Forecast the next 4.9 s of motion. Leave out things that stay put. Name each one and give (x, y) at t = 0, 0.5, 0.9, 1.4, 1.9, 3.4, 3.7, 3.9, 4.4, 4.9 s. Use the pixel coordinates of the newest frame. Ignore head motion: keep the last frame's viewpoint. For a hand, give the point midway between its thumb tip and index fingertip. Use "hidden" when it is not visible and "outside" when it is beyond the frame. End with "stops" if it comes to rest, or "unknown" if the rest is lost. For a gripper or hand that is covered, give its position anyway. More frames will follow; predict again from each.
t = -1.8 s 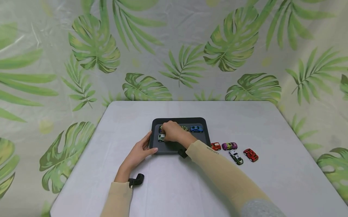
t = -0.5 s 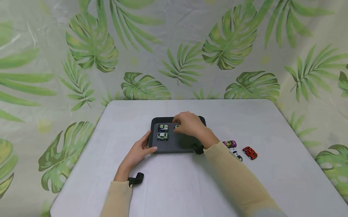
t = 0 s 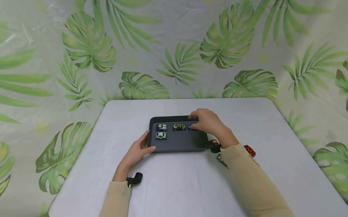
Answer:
purple and yellow toy car: (227, 143) (227, 143) (227, 143) (227, 143) (227, 142) (220, 128) (214, 125) (209, 123) (193, 125) (181, 128)
right hand: (191, 123) (207, 124) (217, 130) (224, 137) (226, 142) (221, 129) (215, 126) (209, 124) (193, 125) (182, 129)

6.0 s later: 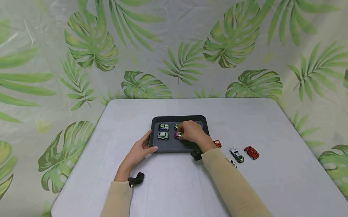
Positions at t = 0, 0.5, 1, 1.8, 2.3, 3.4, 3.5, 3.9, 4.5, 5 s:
white and pink toy car: (232, 163) (232, 163) (232, 163) (232, 163) (232, 163) (232, 163) (232, 163) (227, 161) stops
right hand: (180, 136) (182, 135) (185, 132) (199, 135) (210, 140) (224, 154) (224, 156) stops

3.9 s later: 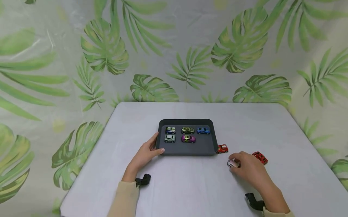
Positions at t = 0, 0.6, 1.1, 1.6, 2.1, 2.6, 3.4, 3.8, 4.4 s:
white and pink toy car: (234, 163) (234, 164) (232, 163) (229, 159) (226, 148) (221, 140) (211, 132) (206, 133) (204, 136)
right hand: (231, 164) (231, 164) (230, 162) (227, 158) (224, 148) (219, 139) (209, 132) (204, 134) (202, 135)

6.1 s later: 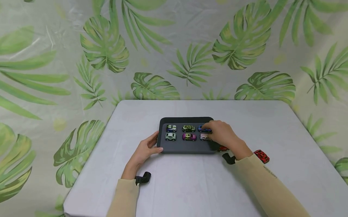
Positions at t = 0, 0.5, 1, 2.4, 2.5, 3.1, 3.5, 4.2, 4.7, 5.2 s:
red-orange toy car with white roof: (223, 148) (223, 148) (223, 148) (228, 145) (229, 144) (228, 138) (219, 135) (201, 135) (190, 136) (180, 139)
right hand: (206, 132) (219, 130) (225, 137) (229, 145) (229, 145) (227, 137) (219, 135) (200, 134) (191, 135) (180, 139)

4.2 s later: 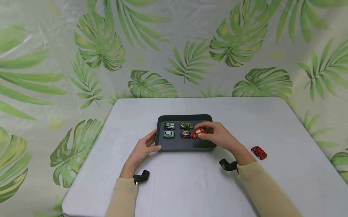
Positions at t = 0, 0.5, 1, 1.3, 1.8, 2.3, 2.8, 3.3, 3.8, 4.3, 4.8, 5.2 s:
red-orange toy car with white roof: (199, 133) (188, 134) (178, 137) (174, 140) (171, 141) (169, 141) stops
right hand: (198, 132) (189, 133) (178, 137) (174, 139) (172, 140) (170, 141) (170, 141) (173, 137) (182, 131) (198, 130) (217, 130) (235, 131)

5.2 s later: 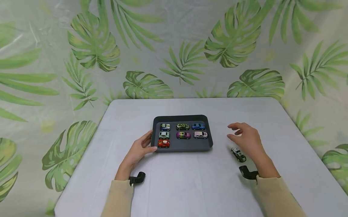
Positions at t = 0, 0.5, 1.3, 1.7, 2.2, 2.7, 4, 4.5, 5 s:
red toy car with black windows: (253, 152) (253, 152) (254, 152) (255, 150) (254, 150) (251, 145) (223, 130) (208, 133) (196, 135)
right hand: (230, 131) (244, 138) (251, 147) (252, 150) (252, 149) (248, 144) (221, 131) (206, 133) (194, 136)

